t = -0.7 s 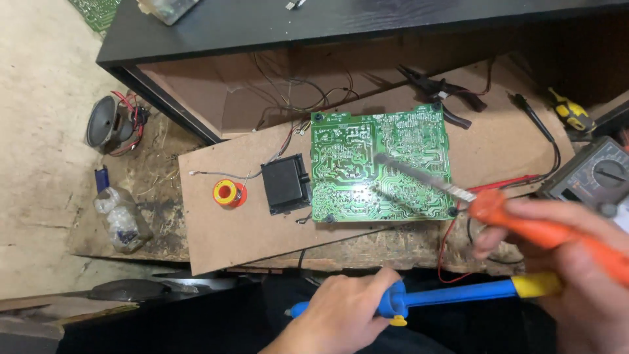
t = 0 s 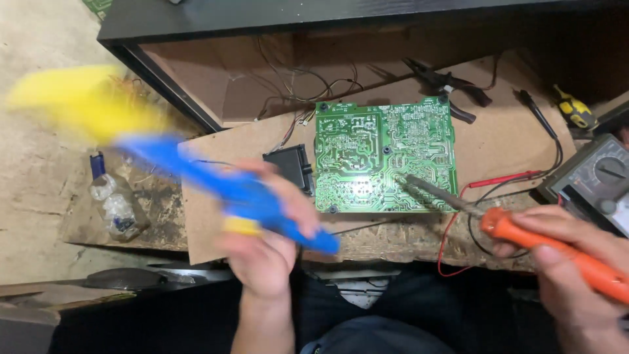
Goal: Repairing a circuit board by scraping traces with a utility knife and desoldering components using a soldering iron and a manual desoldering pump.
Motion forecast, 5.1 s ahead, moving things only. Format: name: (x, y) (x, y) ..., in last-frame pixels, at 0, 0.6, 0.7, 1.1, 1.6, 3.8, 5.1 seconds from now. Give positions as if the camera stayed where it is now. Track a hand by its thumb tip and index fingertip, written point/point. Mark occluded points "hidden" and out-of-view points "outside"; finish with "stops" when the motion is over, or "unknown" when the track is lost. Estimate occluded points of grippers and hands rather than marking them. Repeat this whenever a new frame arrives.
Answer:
blue and yellow desoldering pump: (211, 179) (255, 167) (255, 167) (255, 174) (199, 206) outside outside
orange-handled soldering iron: (521, 234) (512, 234) (510, 233) (509, 232) (533, 235) outside outside
red multimeter probe: (504, 179) (504, 179) (504, 179) (504, 179) (504, 179) (504, 179) (353, 277)
black multimeter probe: (538, 114) (538, 114) (538, 114) (538, 114) (538, 114) (545, 115) outside
left hand: (254, 248)/(274, 177) (247, 194)/(270, 141) (248, 195)/(271, 141) (256, 186)/(279, 148) (194, 232)/(222, 174) (379, 287)/(376, 264) (361, 325)/(367, 290)
right hand: (541, 242)/(521, 214) (521, 236)/(502, 215) (522, 235)/(502, 214) (525, 238)/(505, 216) (572, 255)/(545, 224) (548, 134)/(552, 116) outside

